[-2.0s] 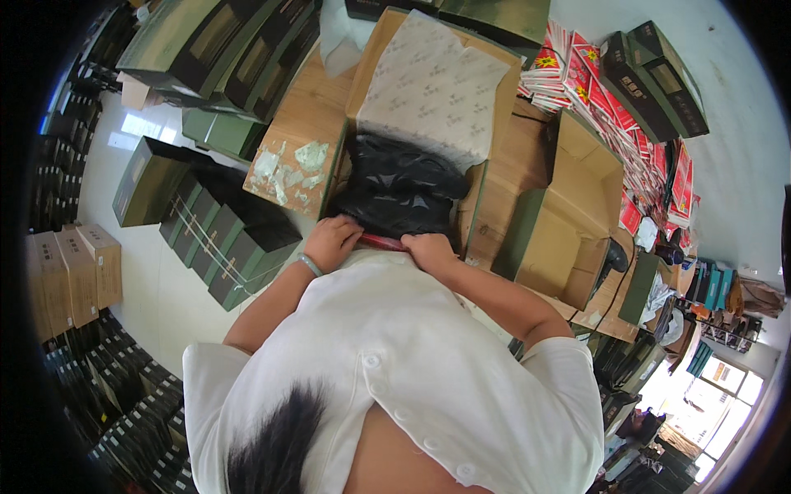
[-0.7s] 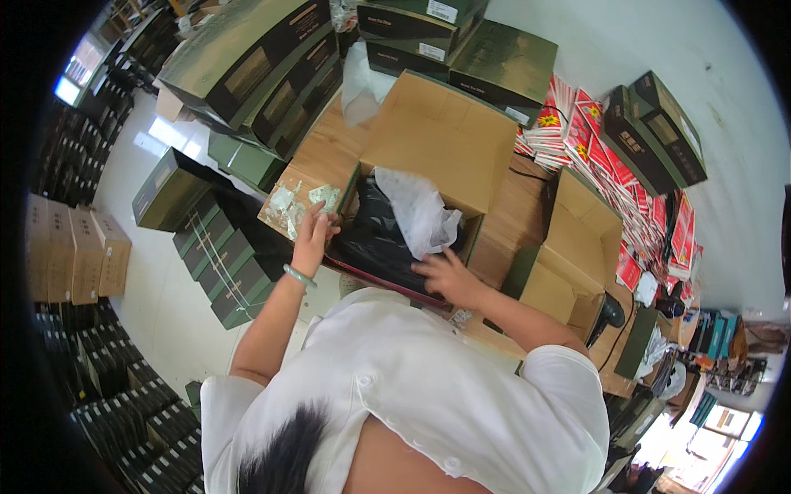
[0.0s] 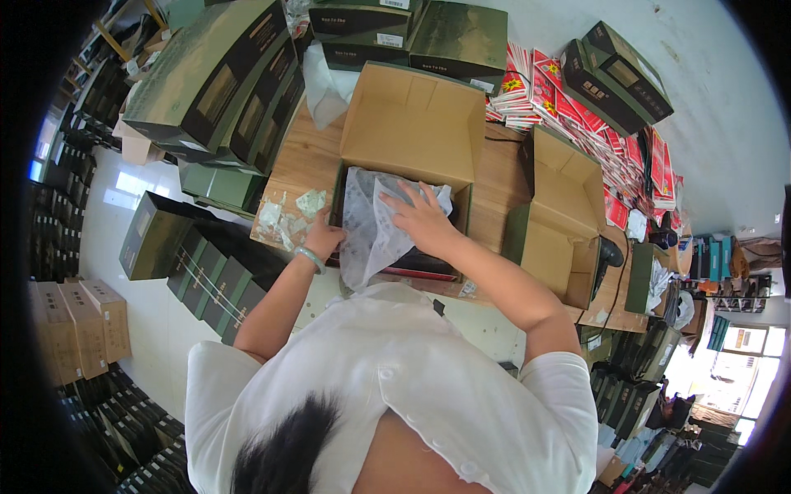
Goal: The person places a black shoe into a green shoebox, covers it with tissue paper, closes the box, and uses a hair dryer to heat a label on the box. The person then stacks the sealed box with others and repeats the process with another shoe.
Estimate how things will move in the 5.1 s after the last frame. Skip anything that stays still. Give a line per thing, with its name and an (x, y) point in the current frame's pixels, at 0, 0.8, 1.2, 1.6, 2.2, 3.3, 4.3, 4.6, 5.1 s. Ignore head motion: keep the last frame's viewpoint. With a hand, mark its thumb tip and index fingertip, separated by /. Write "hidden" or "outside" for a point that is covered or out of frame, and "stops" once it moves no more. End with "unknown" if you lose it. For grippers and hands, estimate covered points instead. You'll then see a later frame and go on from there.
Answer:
green shoebox: (403, 204) (403, 204) (403, 204) (403, 204) (403, 204) (403, 204) (397, 197) (402, 223) (396, 219)
patterned white tissue paper: (386, 224) (393, 221) (384, 230) (394, 234) (398, 235) (399, 225) (392, 226) hidden hidden
left hand: (344, 234)/(330, 207) (343, 265)/(325, 230) (333, 267)/(316, 236) (342, 267)/(344, 242) (360, 286)/(361, 266) (366, 292)/(351, 269) (316, 257)/(322, 256) (289, 246)/(309, 240) (342, 227)/(326, 218)
right hand: (411, 225)/(395, 222) (366, 228)/(366, 229) (432, 276)/(430, 272) (428, 296)/(432, 283) (457, 189)/(459, 200) (420, 287)/(432, 284) (466, 152)/(465, 157) (496, 192)/(487, 185) (459, 238)/(468, 246)

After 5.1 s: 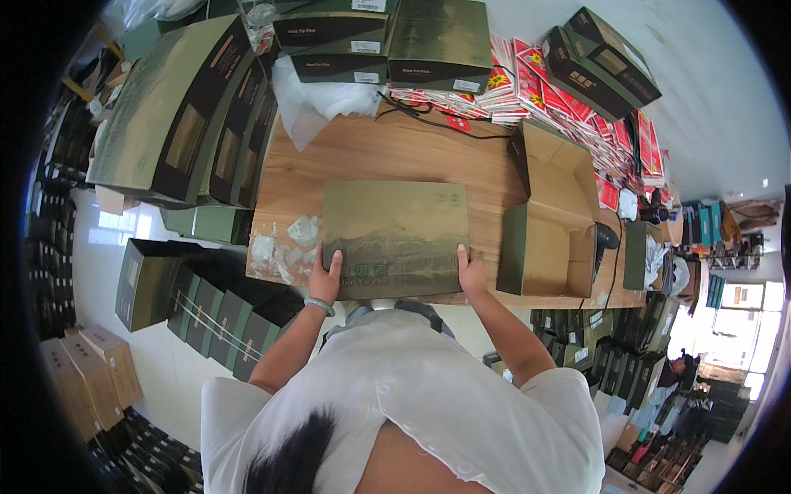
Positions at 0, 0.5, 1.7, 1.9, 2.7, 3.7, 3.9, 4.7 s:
green shoebox: (395, 240) (370, 209) (385, 203) stops
green shoebox with white labels: (551, 228) (551, 228) (529, 232) (524, 237) (512, 226) (519, 203) (537, 225) (518, 214)
black hair dryer: (606, 237) (606, 237) (606, 237) (606, 237) (606, 237) (591, 231) (598, 230) (629, 250)
left hand: (340, 254)/(320, 244) (304, 218)/(301, 216) (483, 269)/(473, 266) (478, 283)/(462, 272) (469, 231)/(449, 215) (532, 250)/(533, 184) (539, 282)/(559, 219) (520, 264)/(550, 215)
right hand: (458, 247)/(467, 251) (434, 260)/(445, 236) (584, 201)/(585, 204) (575, 196)/(568, 206) (555, 261)/(548, 254) (581, 249)/(581, 250) (591, 237)/(584, 240) (616, 284)/(609, 274)

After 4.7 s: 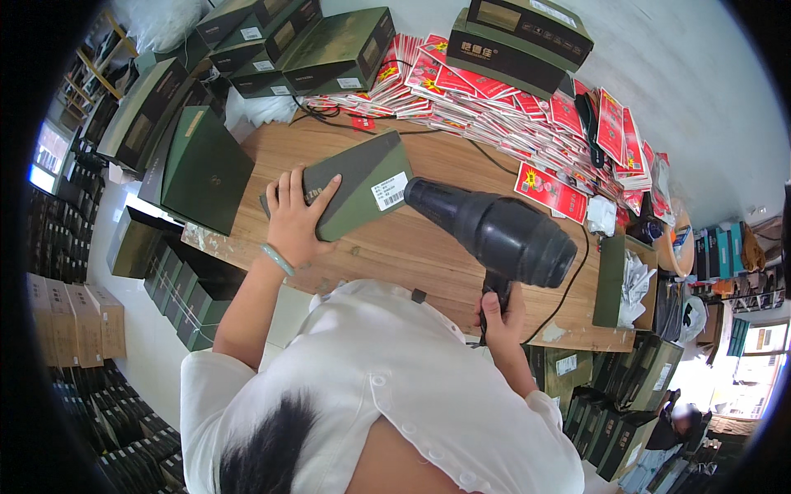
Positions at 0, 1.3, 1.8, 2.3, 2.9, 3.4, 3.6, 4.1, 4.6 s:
black hair dryer: (501, 235) (474, 226) (470, 246) (475, 241) (486, 214) (489, 210) (487, 212) (460, 232) (471, 237)
left hand: (329, 241)/(337, 177) (327, 225)/(310, 159) (329, 219)/(316, 157) (328, 220)/(314, 158) (329, 225)/(316, 163) unknown
right hand: (486, 291)/(491, 278) (453, 286)/(468, 269) (453, 300)/(471, 277) (455, 293)/(476, 269) (462, 273)/(480, 250) (463, 268)/(482, 248) (462, 271)/(481, 248) (444, 289)/(462, 264) (450, 297)/(470, 268)

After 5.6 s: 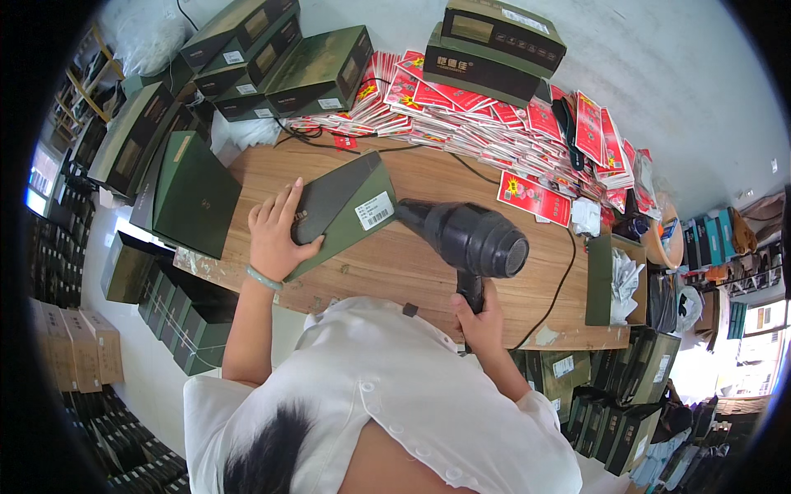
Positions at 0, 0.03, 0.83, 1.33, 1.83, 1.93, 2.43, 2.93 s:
black hair dryer: (471, 238) (470, 237) (465, 221) (466, 234) (437, 255) (435, 255) (440, 236) (459, 238)
right hand: (452, 297)/(468, 278) (452, 296)/(467, 278) (450, 279)/(463, 264) (453, 293)/(469, 272) (430, 313)/(444, 290) (427, 313)/(442, 290) (427, 295)/(445, 270) (443, 296)/(463, 270)

